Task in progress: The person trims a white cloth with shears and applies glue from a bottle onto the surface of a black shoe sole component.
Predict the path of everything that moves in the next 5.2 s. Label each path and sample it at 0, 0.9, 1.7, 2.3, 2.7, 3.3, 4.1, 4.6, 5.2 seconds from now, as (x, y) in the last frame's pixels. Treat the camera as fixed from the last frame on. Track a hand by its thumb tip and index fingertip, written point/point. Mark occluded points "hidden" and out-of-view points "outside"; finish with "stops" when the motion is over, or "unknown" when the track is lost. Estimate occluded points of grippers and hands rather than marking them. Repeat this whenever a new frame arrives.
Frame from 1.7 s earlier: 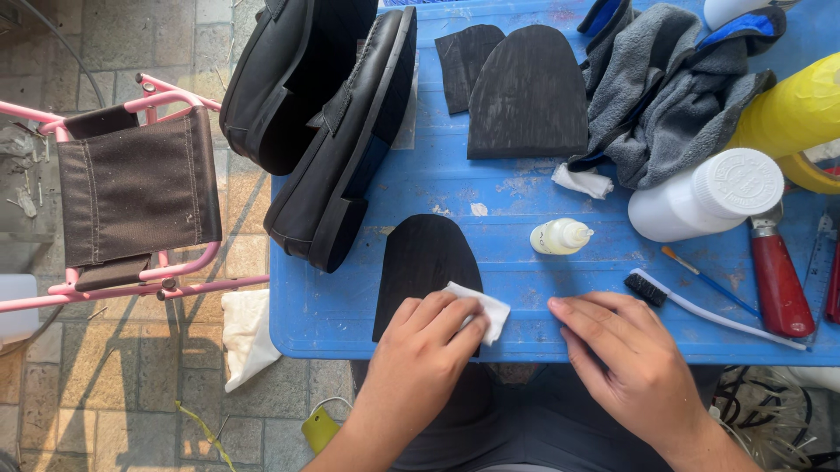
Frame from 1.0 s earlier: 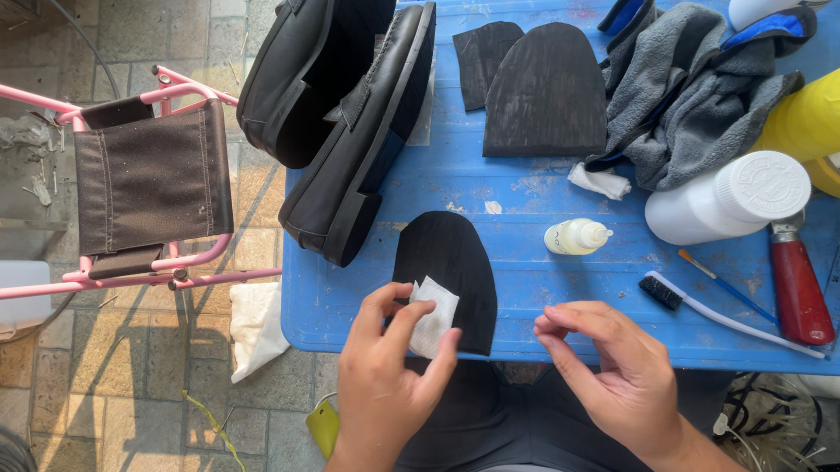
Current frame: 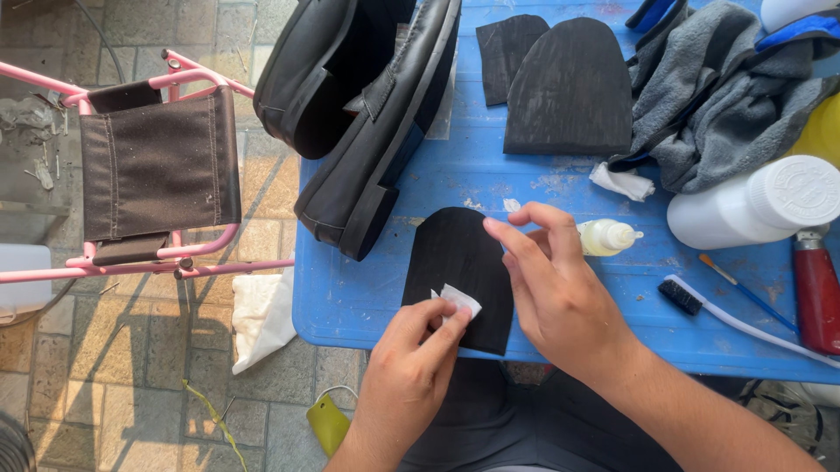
small white cloth wipe: (457, 303) (461, 323) (465, 282) (463, 236) (490, 285) (466, 335) (448, 236) (422, 298) (443, 219)
left hand: (455, 342)/(467, 311) (443, 348)/(459, 332) (449, 313)/(466, 296) (455, 265)/(464, 249) (468, 300)/(483, 292) (437, 356)/(466, 341) (433, 275)/(450, 251) (409, 332)/(422, 314) (437, 263)/(453, 228)
right hand: (512, 266)/(495, 229) (491, 370)/(511, 346) (496, 360)/(518, 324) (495, 362)/(524, 317) (495, 363)/(531, 306) (494, 361)/(536, 299) (495, 364)/(534, 298) stops

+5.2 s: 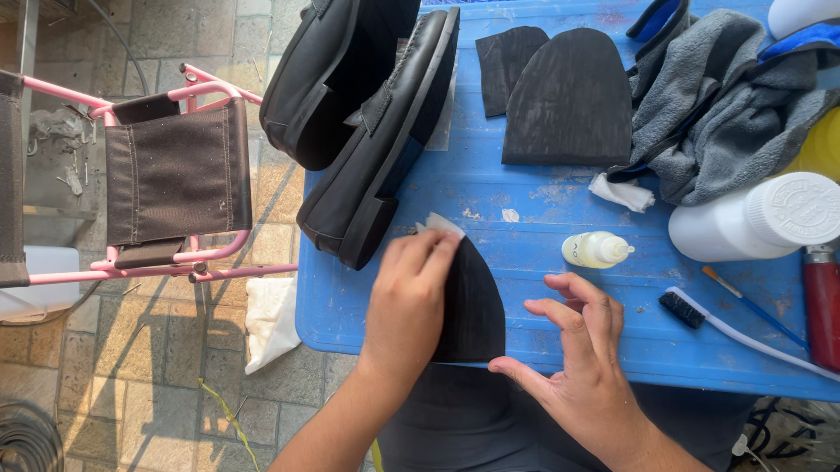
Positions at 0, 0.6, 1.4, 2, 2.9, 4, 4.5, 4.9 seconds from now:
small white cloth wipe: (442, 228) (422, 314) (438, 263) (442, 257) (461, 377) (433, 279) (423, 344) (436, 354)
black rubber half sole: (459, 296) (443, 305) (451, 311) (453, 314) (448, 333) (457, 329) (451, 310) (450, 308)
left hand: (436, 271)/(452, 237) (420, 342)/(429, 318) (437, 292)/(446, 271) (441, 286)/(450, 266) (443, 391)/(453, 375) (431, 302)/(435, 283) (419, 373)/(413, 356) (432, 385)/(427, 368)
right hand: (493, 372)/(531, 303) (510, 382)/(548, 323) (606, 394)/(621, 359) (507, 377)/(543, 364) (511, 377)/(536, 350) (485, 271)/(474, 277) (494, 255)/(486, 250) (491, 255)/(485, 251)

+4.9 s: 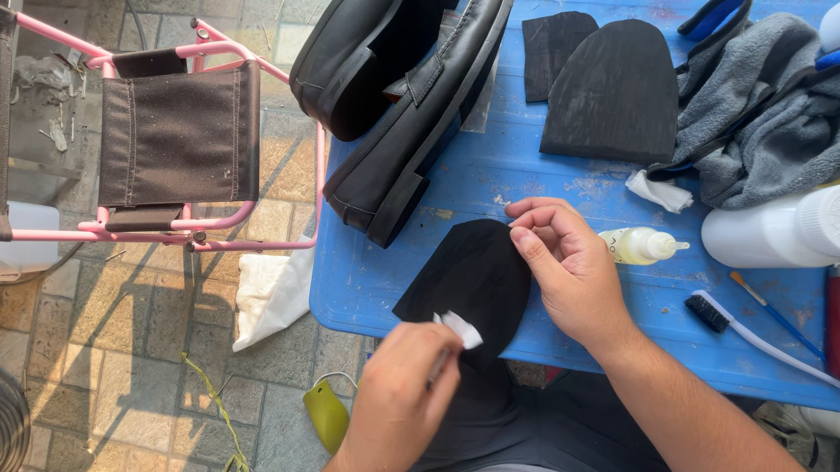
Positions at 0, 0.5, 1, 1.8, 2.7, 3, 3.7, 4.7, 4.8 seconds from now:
small white cloth wipe: (459, 330) (448, 350) (481, 333) (497, 338) (335, 336) (409, 295) (548, 134) outside outside
left hand: (453, 361)/(451, 344) (450, 350)/(445, 321) (464, 336)/(464, 308) (486, 351)/(478, 327) (342, 353)/(329, 335) (405, 312)/(400, 300) (547, 126)/(539, 101) outside outside
right hand: (520, 235)/(514, 230) (516, 230)/(503, 220) (514, 364)/(498, 312) (521, 352)/(523, 335) (631, 300)/(672, 278) (633, 299)/(676, 276) (639, 294)/(666, 276) (645, 299)/(658, 292) (647, 298)/(660, 289)

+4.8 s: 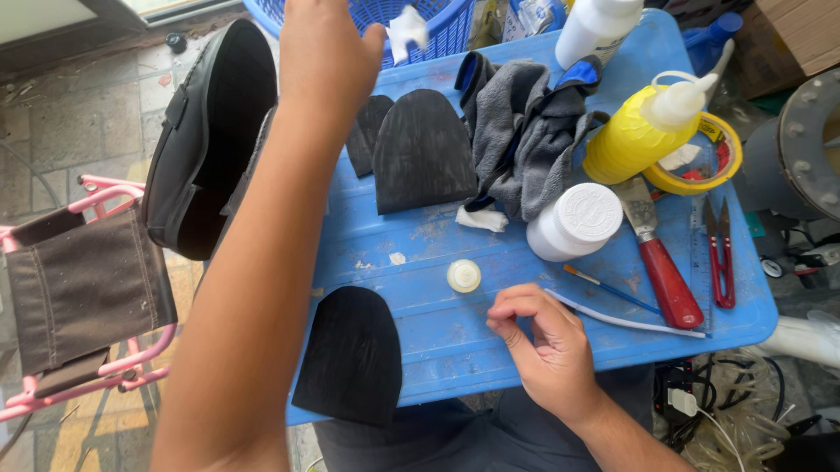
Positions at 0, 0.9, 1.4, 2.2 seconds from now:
black rubber half sole: (350, 355) (350, 355) (356, 352) (277, 421)
small translucent glue bottle: (463, 275) (463, 275) (461, 281) (404, 327)
left hand: (385, 19)/outside (332, 436)/(331, 440) (372, 356)/(290, 345) (227, 447)/(250, 381)
right hand: (491, 325)/(494, 316) (509, 316)/(520, 288) (444, 299)/(452, 261) (395, 359)/(385, 319)

